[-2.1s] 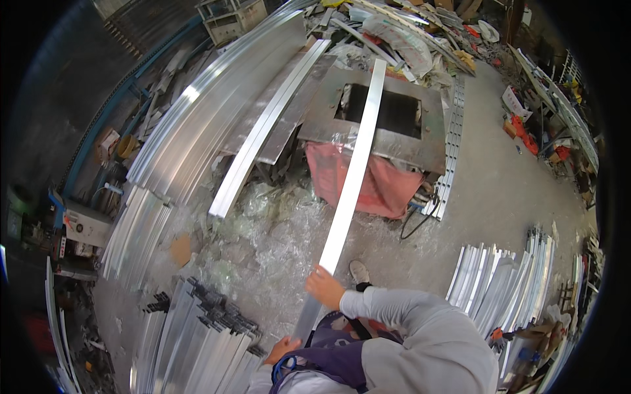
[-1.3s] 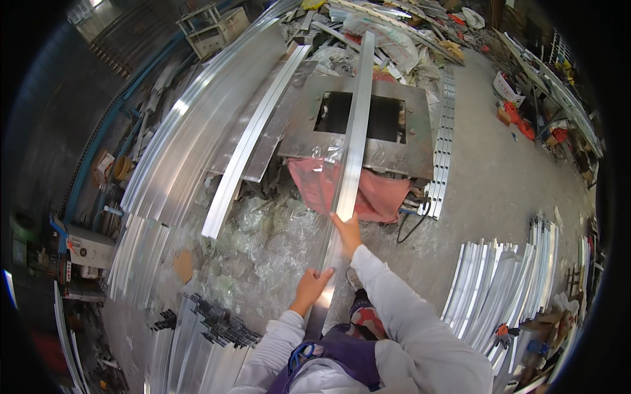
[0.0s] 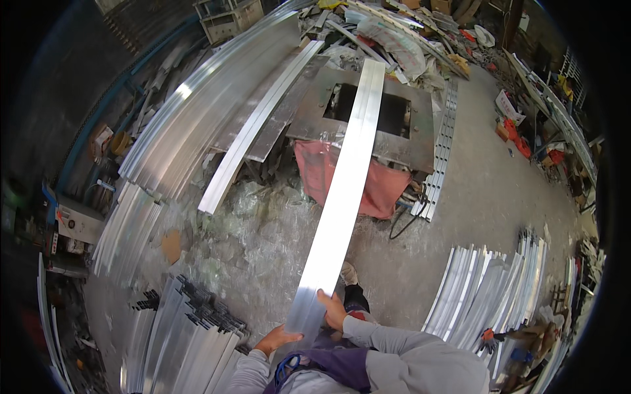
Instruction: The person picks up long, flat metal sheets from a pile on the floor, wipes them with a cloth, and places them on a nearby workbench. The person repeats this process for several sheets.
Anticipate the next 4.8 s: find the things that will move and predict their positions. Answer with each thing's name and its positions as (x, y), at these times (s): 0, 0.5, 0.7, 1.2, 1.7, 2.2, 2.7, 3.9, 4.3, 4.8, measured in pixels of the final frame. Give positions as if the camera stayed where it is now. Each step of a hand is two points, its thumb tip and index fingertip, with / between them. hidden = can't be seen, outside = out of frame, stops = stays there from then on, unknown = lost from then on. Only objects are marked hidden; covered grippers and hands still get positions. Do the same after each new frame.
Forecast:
pair of long silver aluminium profiles: (339, 217) (347, 159) (347, 163) (336, 226) (351, 189) (355, 146) (342, 208) (350, 162) (336, 185) (313, 240)
left hand: (303, 336)/(301, 327) (338, 208)/(333, 203) (329, 236)/(324, 228) (279, 373)/(274, 367) (313, 306)/(306, 296) (347, 186)/(343, 184) (288, 348)/(282, 339) (336, 239)/(319, 217) (302, 307)/(292, 283) (247, 376)/(239, 366)
right hand: (320, 288)/(317, 284) (354, 152)/(366, 141) (341, 153)/(342, 135) (292, 305)/(287, 288) (324, 221)/(317, 205) (344, 135)/(343, 122) (297, 275)/(294, 259) (340, 175)/(353, 169) (355, 187)/(341, 192) (330, 223)/(315, 217)

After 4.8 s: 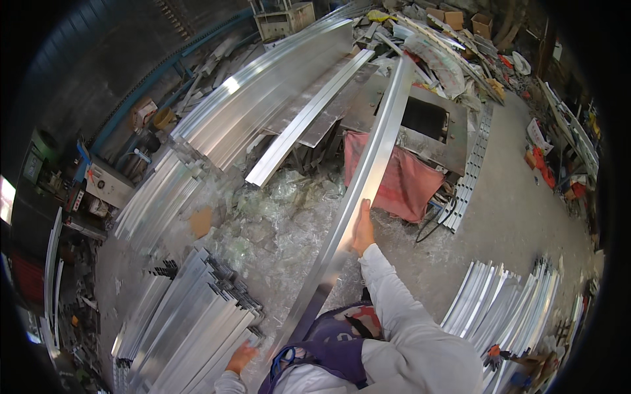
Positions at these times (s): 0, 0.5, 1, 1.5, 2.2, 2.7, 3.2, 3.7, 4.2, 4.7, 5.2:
pair of long silver aluminium profiles: (353, 217) (293, 178) (336, 267) (395, 166) (380, 198) (371, 221) (400, 153) (371, 218) (348, 278) (394, 156) (382, 191)
left hand: (259, 351)/(253, 340) (268, 298)/(265, 278) (251, 297)/(243, 286) (358, 248)/(350, 246) (331, 299)/(328, 297) (298, 349)/(295, 345) (391, 186)/(382, 190) (337, 296)/(330, 293) (306, 351)/(306, 351) (390, 196)/(382, 203) (339, 294)/(329, 288)
right hand: (371, 201)/(357, 198) (315, 220)/(328, 189) (329, 289)/(329, 262) (393, 194)/(376, 177) (362, 247)/(354, 236) (329, 296)/(323, 289) (401, 134)/(397, 131) (362, 237)/(356, 232) (334, 294)/(330, 291) (403, 144)/(394, 138) (362, 235)/(356, 231)

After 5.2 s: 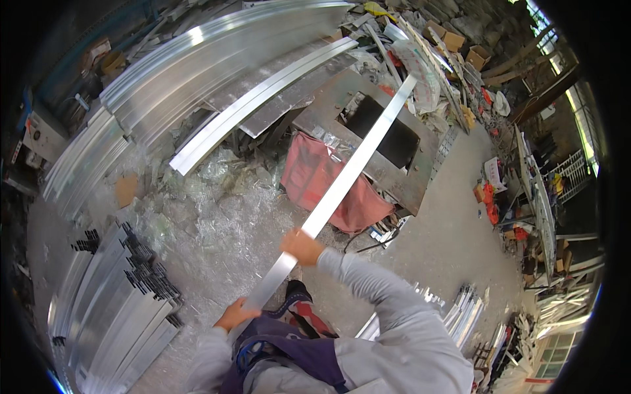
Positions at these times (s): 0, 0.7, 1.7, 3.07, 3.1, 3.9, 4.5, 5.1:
pair of long silver aluminium profiles: (324, 210) (326, 198) (297, 237) (292, 241) (293, 241) (352, 171) (304, 229) (342, 177)
left hand: (260, 314)/(250, 300) (267, 301)/(255, 288) (213, 366)/(208, 357) (190, 347)/(198, 354) (186, 349)/(194, 357) (322, 216)/(304, 215) (205, 338)/(211, 343) (291, 242)/(279, 244)
right hand: (292, 255)/(286, 250) (299, 238)/(293, 234) (235, 326)/(232, 321) (236, 320)/(231, 317) (232, 325)/(227, 322) (364, 145)/(361, 141) (250, 301)/(248, 299) (332, 200)/(324, 191)

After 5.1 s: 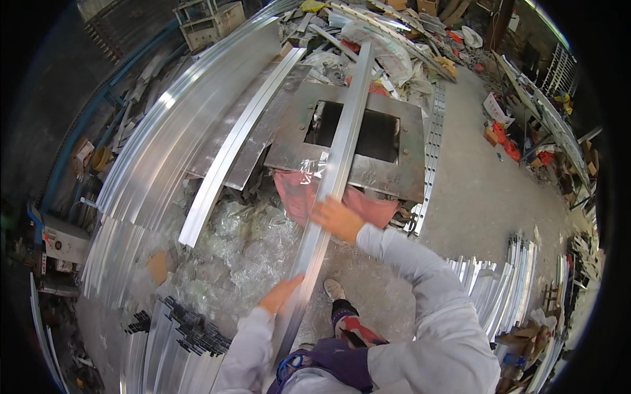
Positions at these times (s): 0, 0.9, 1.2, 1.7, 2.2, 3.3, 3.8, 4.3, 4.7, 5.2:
pair of long silver aluminium profiles: (329, 197) (321, 256) (317, 245) (331, 156) (328, 195) (329, 209) (336, 154) (324, 234) (320, 249) (347, 160)
left hand: (303, 276)/(298, 279) (281, 386)/(277, 382) (275, 379)/(271, 377) (332, 183)/(316, 196) (309, 255)/(298, 258) (303, 283)/(306, 289) (337, 173)/(327, 179) (311, 297)/(302, 290) (284, 343)/(302, 342) (344, 182)/(336, 187)
right hand: (326, 224)/(315, 219) (288, 351)/(282, 349) (285, 345)/(279, 344) (347, 262)/(346, 244) (319, 224)/(332, 219) (347, 202)/(322, 201) (342, 268)/(332, 270) (316, 260)/(321, 254) (324, 284)/(300, 278) (349, 232)/(337, 230)

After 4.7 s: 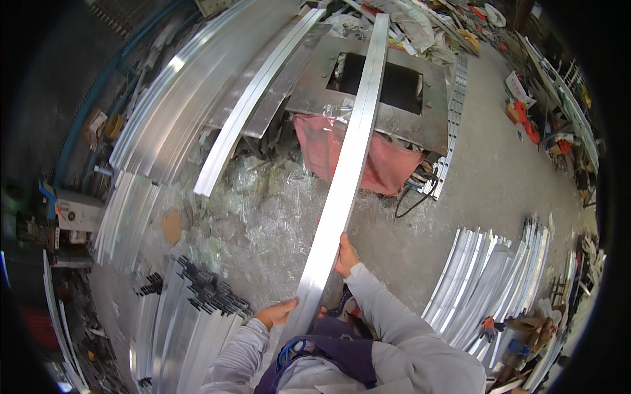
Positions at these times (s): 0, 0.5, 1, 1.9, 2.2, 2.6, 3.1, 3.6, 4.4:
pair of long silver aluminium profiles: (342, 195) (371, 106) (356, 115) (333, 215) (340, 201) (340, 203) (355, 160) (336, 163) (348, 181)
left hand: (299, 297)/(317, 298) (368, 127)/(359, 134) (361, 149)/(350, 146) (283, 276)/(300, 283) (298, 264)/(313, 270) (313, 287)/(309, 271) (334, 232)/(329, 218) (305, 277)/(299, 263) (304, 317)/(294, 306)
right hand: (345, 233)/(320, 227) (372, 181)/(359, 180) (373, 181)/(365, 181) (326, 233)/(318, 230) (341, 228)/(331, 224) (333, 237)/(338, 234) (350, 181)/(357, 176) (323, 172)/(324, 148) (322, 223)/(320, 200)

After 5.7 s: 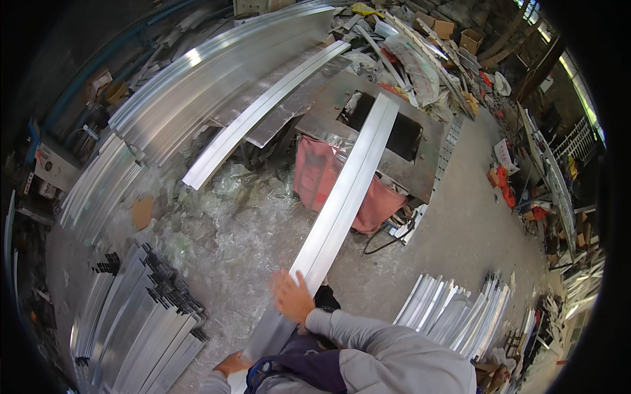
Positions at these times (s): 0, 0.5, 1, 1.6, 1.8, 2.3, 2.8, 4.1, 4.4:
pair of long silver aluminium profiles: (327, 234) (344, 193) (366, 146) (338, 200) (317, 233) (291, 240) (255, 172) (273, 98) (267, 116)
left hand: (254, 364)/(250, 355) (290, 298)/(281, 284) (363, 158)/(358, 154) (275, 306)/(270, 291) (245, 350)/(240, 336) (210, 356)/(209, 341) (179, 317)/(172, 307) (187, 190)/(180, 176) (200, 185)/(187, 166)
right hand: (274, 301)/(269, 283) (313, 218)/(311, 200) (363, 159)/(367, 144) (312, 208)/(316, 188) (279, 266)/(282, 245) (275, 268)/(274, 259) (244, 183)/(249, 183) (287, 89)/(293, 96) (298, 98)/(304, 102)

